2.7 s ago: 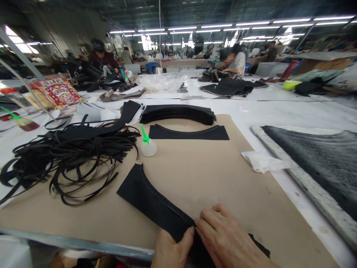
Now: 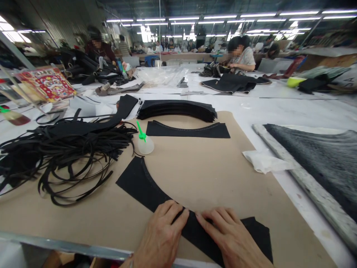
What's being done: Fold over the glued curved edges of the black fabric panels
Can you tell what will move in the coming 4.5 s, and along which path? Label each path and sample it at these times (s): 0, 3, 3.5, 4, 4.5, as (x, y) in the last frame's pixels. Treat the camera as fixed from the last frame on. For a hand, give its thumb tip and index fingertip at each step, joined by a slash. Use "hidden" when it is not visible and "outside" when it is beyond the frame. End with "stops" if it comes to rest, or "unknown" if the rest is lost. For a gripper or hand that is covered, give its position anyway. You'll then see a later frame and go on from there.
curved black fabric panel: (191, 227) (217, 236) (218, 241) (223, 243) (226, 172)
left hand: (179, 223)/(191, 212) (175, 210)/(192, 208) (186, 235)/(196, 214) (195, 232)/(201, 212) (182, 166)/(188, 163)

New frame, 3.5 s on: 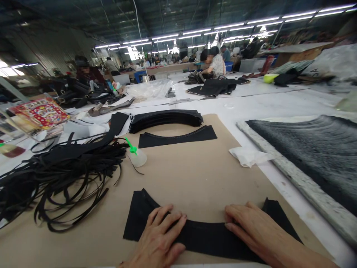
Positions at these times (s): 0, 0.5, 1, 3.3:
curved black fabric panel: (205, 238) (209, 239) (204, 172) (313, 159)
left hand: (181, 240)/(188, 217) (188, 235)/(192, 213) (171, 172)/(177, 169) unknown
right hand: (228, 221)/(233, 232) (231, 222)/(234, 230) (230, 160)/(236, 165) unknown

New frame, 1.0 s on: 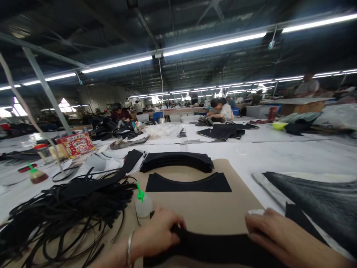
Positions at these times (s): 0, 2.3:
curved black fabric panel: (215, 249) (348, 266)

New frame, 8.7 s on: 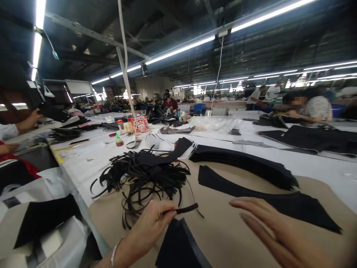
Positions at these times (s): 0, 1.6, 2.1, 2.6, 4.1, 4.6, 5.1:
curved black fabric panel: (181, 252) (181, 252) (181, 252) outside outside outside outside
thin black fabric strip: (184, 209) hidden hidden outside outside outside outside

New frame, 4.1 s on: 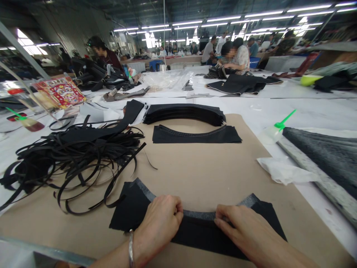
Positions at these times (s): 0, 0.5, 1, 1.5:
left hand: (177, 214)/(181, 220) (178, 212)/(181, 219) (177, 215)/(180, 211) (177, 215)/(181, 212)

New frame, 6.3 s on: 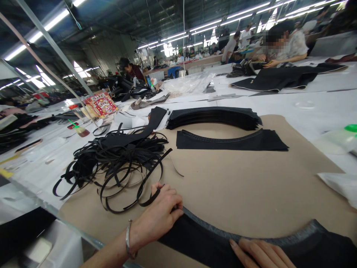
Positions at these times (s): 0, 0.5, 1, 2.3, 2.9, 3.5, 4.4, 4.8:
curved black fabric panel: (218, 249) (217, 250) (230, 250) (203, 236) (196, 230) (196, 229) (194, 233) (193, 233)
thin black fabric strip: (215, 237) (215, 237) (184, 216) (174, 206) (169, 199) stops
left hand: (180, 210)/(180, 215) (178, 210)/(179, 215) (176, 210)/(178, 203) (165, 198)/(167, 191) (161, 191)/(165, 187) (160, 191)/(163, 184) (160, 195)/(171, 190) (162, 194)/(167, 196)

